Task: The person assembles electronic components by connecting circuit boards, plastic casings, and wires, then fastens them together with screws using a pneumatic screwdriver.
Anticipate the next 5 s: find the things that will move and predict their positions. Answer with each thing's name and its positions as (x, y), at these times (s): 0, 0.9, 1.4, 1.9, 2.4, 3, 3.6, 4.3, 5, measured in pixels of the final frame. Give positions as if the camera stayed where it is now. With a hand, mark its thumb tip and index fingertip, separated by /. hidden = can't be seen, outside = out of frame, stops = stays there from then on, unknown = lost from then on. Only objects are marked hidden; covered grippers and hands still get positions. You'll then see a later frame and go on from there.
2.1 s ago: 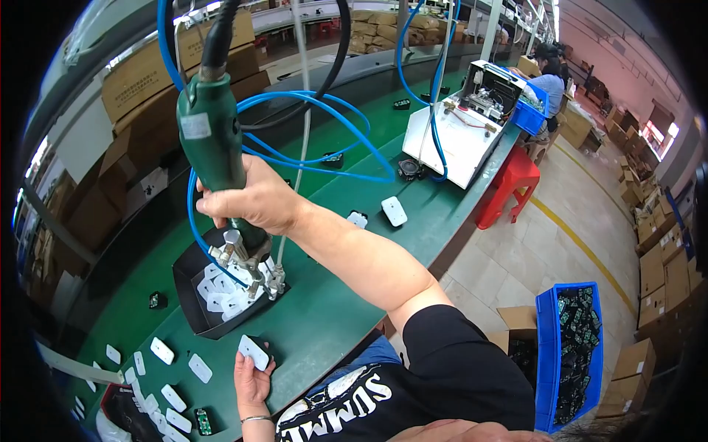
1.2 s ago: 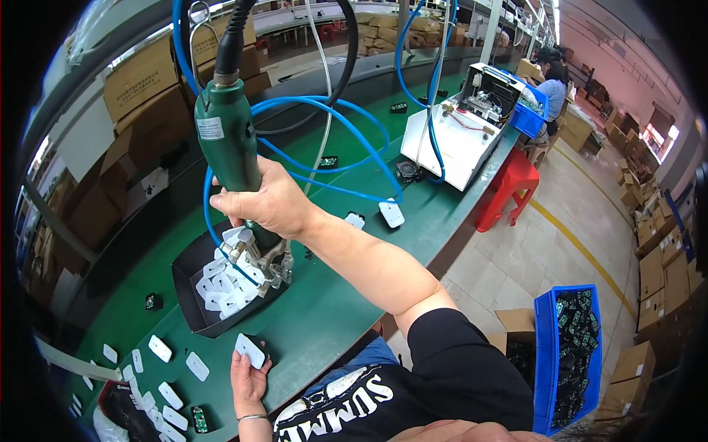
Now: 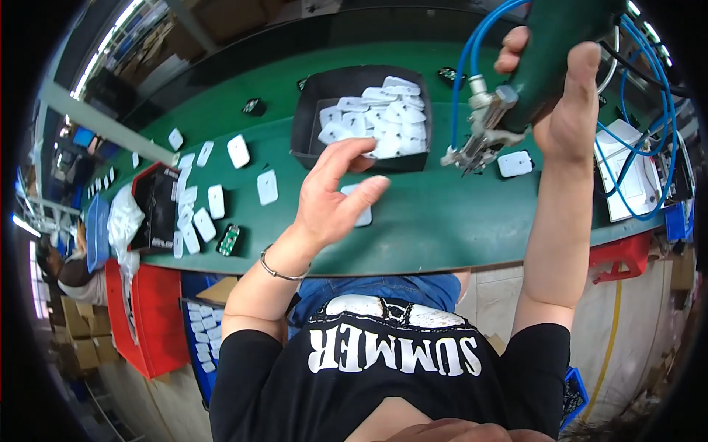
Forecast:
green pneumatic screwdriver: (548, 64) outside (372, 38) (463, 41) (438, 68) (475, 49) (529, 46) (387, 69) (392, 126)
left hand: (389, 186)/(377, 144) (469, 22)/(456, 2) (396, 42)/(381, 36) (468, 55)/(461, 56) (452, 80)/(433, 82) (481, 79)/(461, 74) (522, 81)/(494, 89) (419, 110)/(407, 115) (406, 120)/(396, 151)
right hand: (607, 59)/(526, 30) (669, 237)/(667, 232) (671, 174)/(675, 168) (671, 165)/(673, 160) (671, 166)/(673, 162) (672, 166)/(674, 162) (672, 167)/(674, 162) stops

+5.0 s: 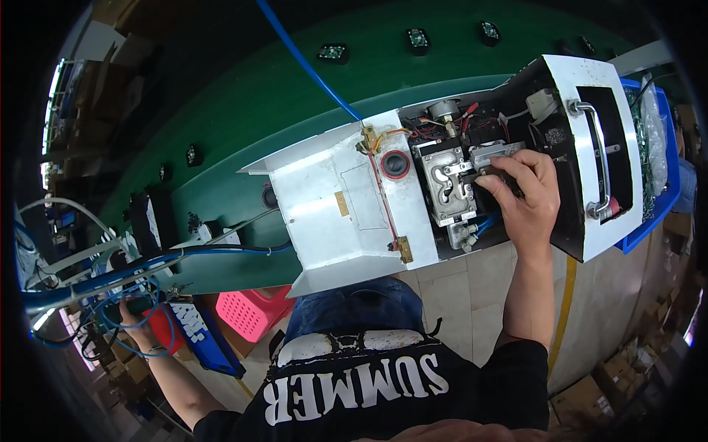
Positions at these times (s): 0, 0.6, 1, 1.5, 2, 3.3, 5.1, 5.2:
left hand: (127, 300)/(134, 298) (128, 296)/(133, 294) (127, 295)/(132, 293) (127, 298)/(132, 296) (129, 301)/(131, 297) (135, 303)/(132, 302) (116, 299)/(121, 292) (115, 301)/(119, 294)

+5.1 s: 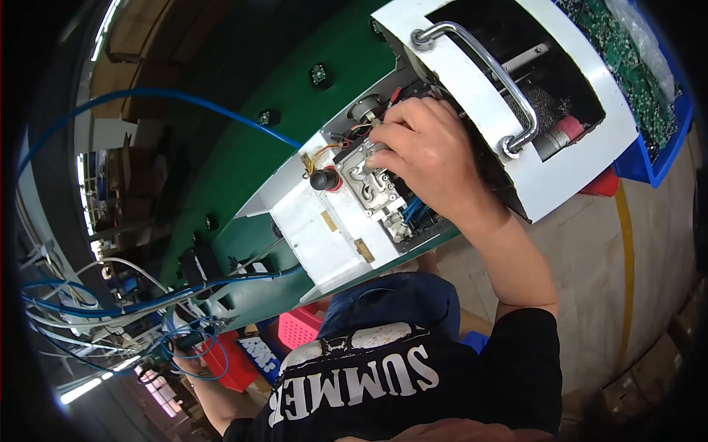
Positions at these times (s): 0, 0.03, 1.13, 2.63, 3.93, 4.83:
green pneumatic screwdriver: (180, 343) (180, 341) (178, 346) (181, 345) (185, 337) (144, 331)
left hand: (177, 333)/(181, 327) (177, 334)/(180, 329) (183, 336)/(186, 326) (190, 333)/(188, 332) (195, 335)/(188, 327) (329, 265)/(317, 246)
right hand: (390, 159)/(390, 139) (389, 159)/(388, 139) (388, 155)/(389, 130) (399, 151)/(398, 126) (399, 140)/(406, 121) (398, 136)/(409, 124)

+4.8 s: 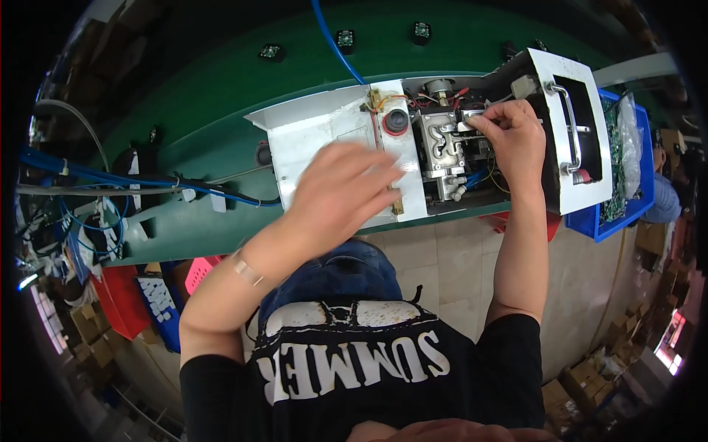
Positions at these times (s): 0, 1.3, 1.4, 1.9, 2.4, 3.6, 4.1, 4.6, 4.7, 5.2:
green pneumatic screwdriver: (69, 236) (69, 236) (69, 236) (69, 236) (69, 236) (69, 236) (69, 236) (69, 236) (69, 236) (48, 258)
left hand: (389, 200)/(397, 175) (463, 137)/(466, 128) (462, 136)/(466, 127) (466, 137)/(466, 127) (467, 138)/(467, 128) (353, 207)/(353, 199) (278, 256)/(276, 249) (122, 262)/(109, 267) (111, 241)/(95, 248) (83, 190)/(81, 190)
right hand: (481, 120)/(494, 117) (491, 162)/(471, 138) (491, 163)/(471, 139) (481, 150)/(474, 137) (480, 147)/(481, 135) (484, 147)/(489, 134) (498, 141)/(503, 130) (497, 129)/(502, 117) (498, 126)/(504, 114) (483, 137)/(492, 123)

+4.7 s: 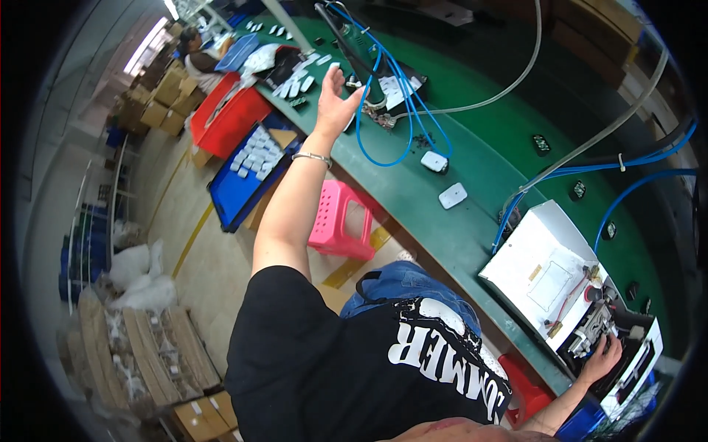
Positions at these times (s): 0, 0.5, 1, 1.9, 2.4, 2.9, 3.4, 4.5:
green pneumatic screwdriver: (361, 64) (345, 10) (356, 50) (322, 67) (364, 79) (349, 75) (336, 73) (318, 72)
left hand: (370, 91)/(340, 69) (371, 28)/(364, 25) (353, 45)/(360, 47) (325, 62)/(332, 69) (359, 67)/(365, 75) unknown
right hand: (612, 339)/(619, 336) (606, 337)/(616, 335) (591, 381)/(596, 381) unknown

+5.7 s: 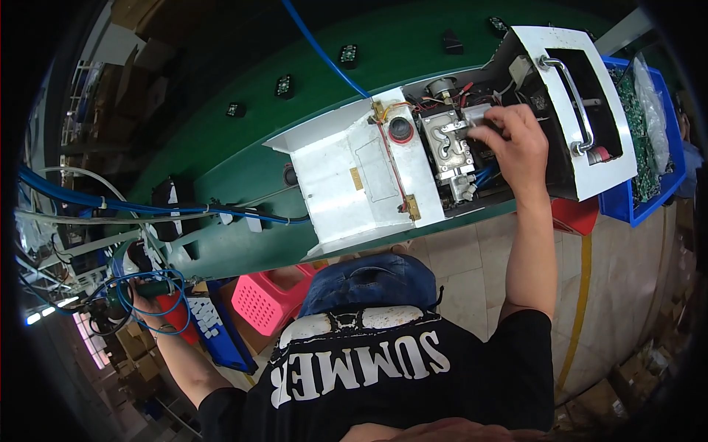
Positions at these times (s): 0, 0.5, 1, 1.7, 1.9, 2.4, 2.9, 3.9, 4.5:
right hand: (483, 130)/(493, 115) (516, 123)/(519, 115) (512, 126)/(516, 117) (509, 127)/(513, 118) (510, 130)/(515, 120) (487, 138)/(497, 123) (480, 124)/(485, 110) (476, 117)/(482, 99) (480, 121)/(488, 101)

